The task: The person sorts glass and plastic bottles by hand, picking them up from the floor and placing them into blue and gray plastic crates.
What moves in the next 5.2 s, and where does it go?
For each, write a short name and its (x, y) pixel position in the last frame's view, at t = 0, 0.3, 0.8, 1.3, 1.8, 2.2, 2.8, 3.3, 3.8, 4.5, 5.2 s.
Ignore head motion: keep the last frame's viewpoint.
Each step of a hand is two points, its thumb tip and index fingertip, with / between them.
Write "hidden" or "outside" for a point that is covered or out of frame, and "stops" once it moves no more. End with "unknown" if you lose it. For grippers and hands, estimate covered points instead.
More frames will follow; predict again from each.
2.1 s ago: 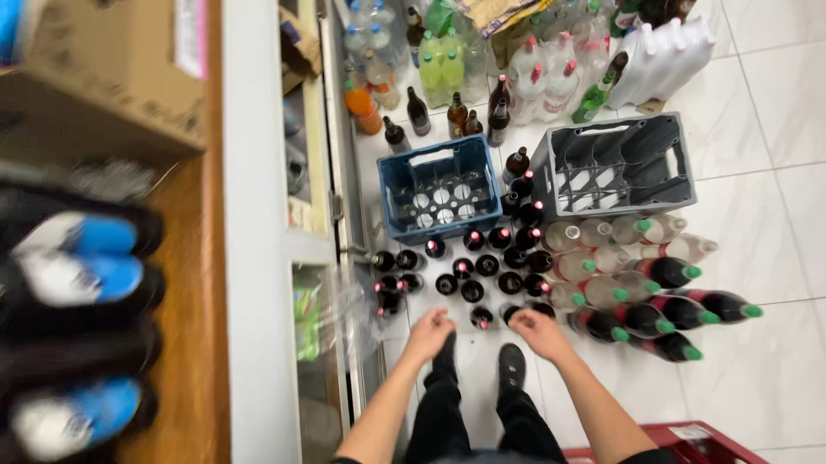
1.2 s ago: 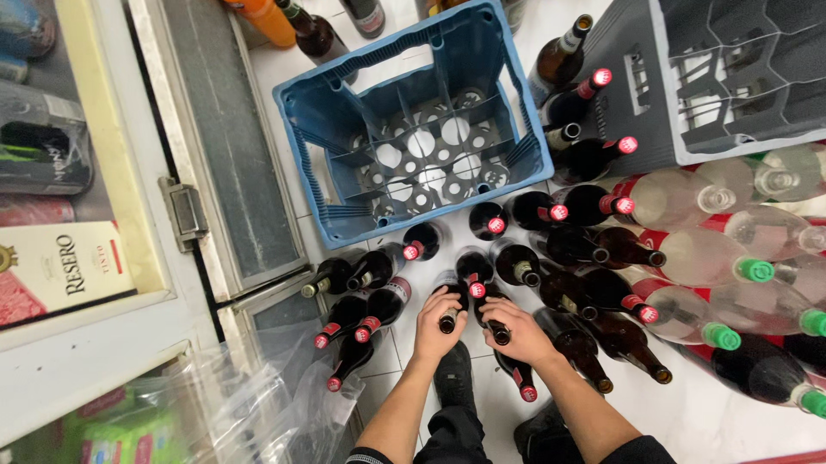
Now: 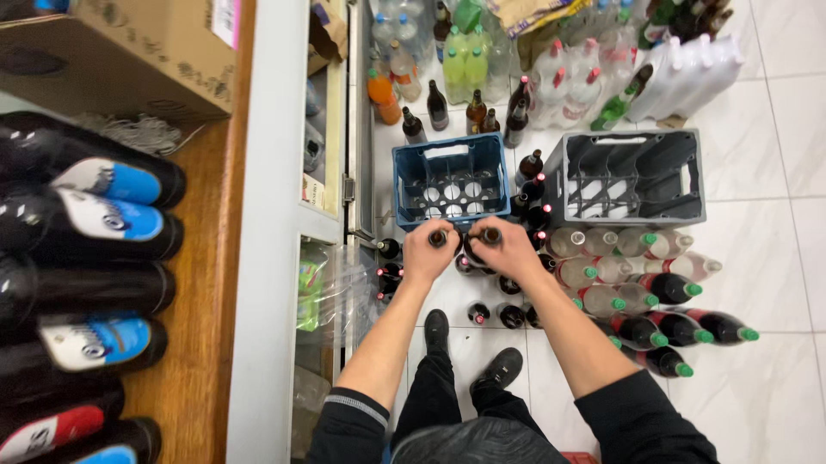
dark glass beer bottle: (438, 241) (418, 214) (402, 183) (405, 202) (413, 221) (412, 216) (405, 219) (412, 212) stops
dark glass beer bottle: (483, 242) (464, 209) (434, 181) (429, 199) (427, 206) (434, 220) (431, 222) (435, 213) stops
left hand: (454, 231)/(454, 230) (433, 202)/(432, 203) (414, 174)/(412, 176) (416, 196)/(413, 198) (428, 218)/(422, 216) (417, 219)/(413, 213) (410, 222)/(410, 214) (410, 224)/(407, 215) (451, 309)/(448, 306) (494, 343)/(490, 330) (500, 270)/(491, 248)
right hand: (472, 243)/(475, 233) (454, 211)/(456, 200) (424, 183)/(426, 178) (423, 202)/(424, 199) (421, 210)/(422, 200) (431, 231)/(428, 218) (432, 229)/(429, 220) (438, 230)/(435, 215) (466, 313)/(465, 307) (507, 347)/(507, 335) (501, 289)/(516, 273)

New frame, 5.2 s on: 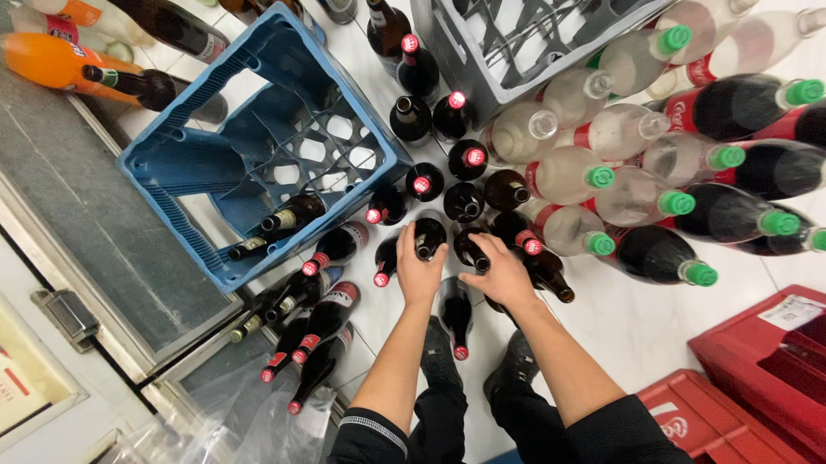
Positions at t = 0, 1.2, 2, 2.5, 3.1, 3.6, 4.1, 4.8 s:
dark glass beer bottle: (427, 240) (373, 389) outside (149, 223) (214, 220) (237, 219) (217, 215) (217, 215)
brown glass beer bottle: (472, 250) (499, 382) (57, 201) (188, 193) (249, 197) (256, 196) (251, 188) (251, 188)
left hand: (444, 249)/(410, 221) (425, 391)/(398, 365) outside/(5, 221) (156, 211)/(157, 205) (227, 209)/(221, 207) (250, 209)/(242, 205) (235, 225)/(206, 230) (417, 392)/(411, 365)
right hand: (463, 281)/(471, 236) (464, 401)/(478, 352) (32, 226)/(47, 185) (184, 210)/(184, 191) (250, 214)/(243, 197) (259, 213)/(250, 197) (284, 232)/(267, 193) (487, 374)/(478, 357)

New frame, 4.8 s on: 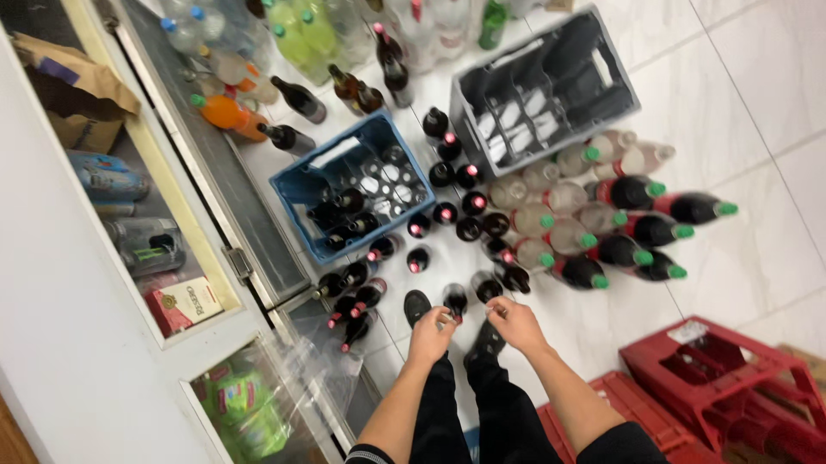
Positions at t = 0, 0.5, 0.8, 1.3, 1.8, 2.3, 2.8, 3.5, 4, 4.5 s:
dark beer bottle with gold cap: (329, 285) (329, 285) (329, 285) (329, 285) (329, 291) (311, 295) (281, 303) (252, 186) (274, 184) (298, 191)
dark glass beer bottle: (355, 273) (355, 273) (355, 273) (355, 273) (356, 280) (344, 283) (317, 265) (289, 165) (309, 174) (325, 177)
left hand: (452, 321)/(449, 309) (456, 375)/(450, 368) (407, 350)/(399, 343) (337, 293)/(315, 303) (332, 281)/(318, 287) (319, 290)/(308, 288) (292, 293)/(284, 290) (264, 184)/(256, 179) (288, 183)/(281, 179) (312, 185)/(303, 184)
right hand: (491, 314)/(487, 307) (502, 354)/(500, 349) (440, 329)/(439, 322) (355, 299)/(351, 275) (351, 293)/(346, 277) (339, 295)/(335, 280) (305, 282)/(308, 257) (280, 177)/(281, 155) (306, 182)/(302, 168) (322, 188)/(317, 173)

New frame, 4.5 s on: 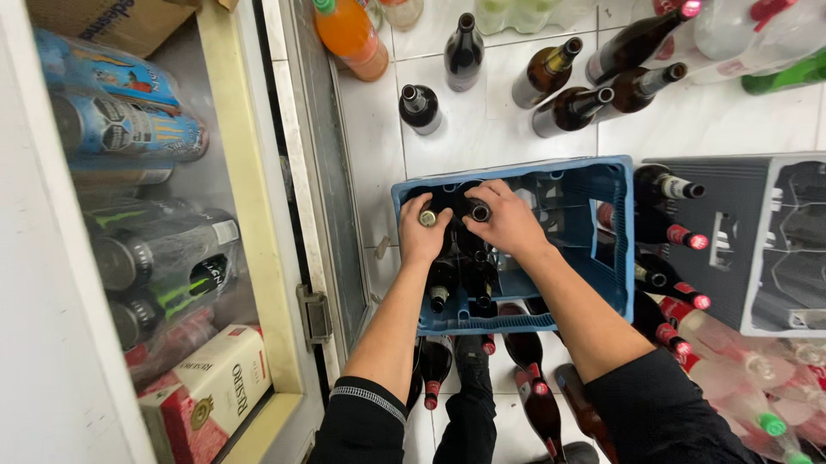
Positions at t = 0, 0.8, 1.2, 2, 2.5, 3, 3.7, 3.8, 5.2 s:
dark beer bottle with gold cap: (429, 214) (422, 210) (430, 197) stops
dark glass beer bottle: (474, 208) (468, 204) (472, 188) stops
brown glass beer bottle: (609, 334) (609, 334) (609, 334) (609, 334) (609, 334) (613, 334) (631, 402) (654, 451) (551, 228)
brown glass beer bottle: (588, 407) (588, 407) (588, 407) (588, 407) (588, 407) (592, 411) (638, 463) outside (592, 289)
left hand: (447, 207)/(429, 193) (447, 202)/(424, 191) (448, 222)/(407, 213) outside outside/(622, 440) (623, 357)/(622, 318) (643, 417)/(643, 395) outside/(668, 442) (575, 247)/(562, 209)
right hand: (464, 223)/(466, 197) (463, 215)/(465, 187) (498, 240)/(516, 205) outside outside (579, 415)/(612, 403) (628, 463)/(651, 457) outside (566, 293)/(587, 261)

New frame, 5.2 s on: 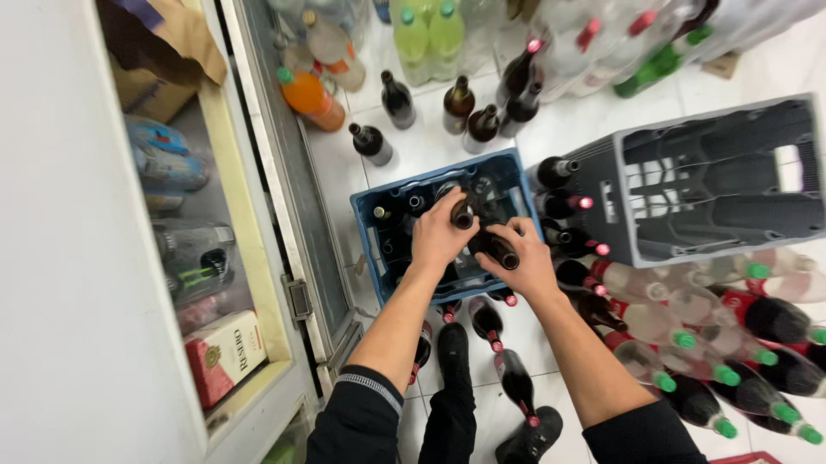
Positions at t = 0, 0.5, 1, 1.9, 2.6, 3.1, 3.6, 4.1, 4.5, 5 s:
brown glass beer bottle: (458, 210) (451, 199) (453, 195) (450, 195) (447, 184) stops
brown glass beer bottle: (494, 249) (467, 237) (465, 231) (459, 232) (458, 219) stops
left hand: (476, 220)/(463, 196) (463, 206)/(453, 187) (463, 202)/(454, 184) (461, 206)/(439, 182) (506, 405)/(507, 402) outside outside outside/(551, 448) (591, 362)/(568, 333) (555, 249)/(528, 219)
right hand: (479, 257)/(488, 229) (458, 245)/(462, 224) (457, 243)/(461, 222) (455, 248)/(459, 219) (559, 456)/(553, 442) outside outside (614, 458)/(613, 444) (614, 440)/(623, 424) (590, 386)/(617, 377)

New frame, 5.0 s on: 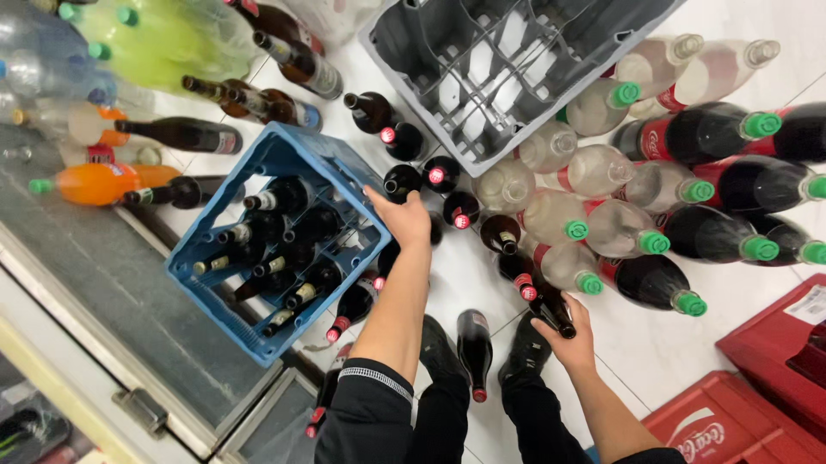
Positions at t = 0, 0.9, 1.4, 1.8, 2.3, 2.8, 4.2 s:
dark glass beer bottle: (401, 182) (401, 191) (405, 269) (355, 402) outside (188, 331) (329, 256)
brown glass beer bottle: (550, 307) (602, 333) (660, 423) (519, 452) (236, 435) (236, 290) (361, 227)
left hand: (414, 198)/(365, 183) (403, 186)/(390, 185) (418, 267)/(394, 249) (361, 399)/(345, 362) outside/(138, 422) (190, 327)/(197, 308) (340, 259)/(334, 251)
right hand: (533, 321)/(562, 292) (614, 335)/(626, 323) (642, 394)/(662, 372) (491, 424)/(504, 378) (213, 440)/(237, 374) (240, 299)/(249, 258) (365, 244)/(360, 223)

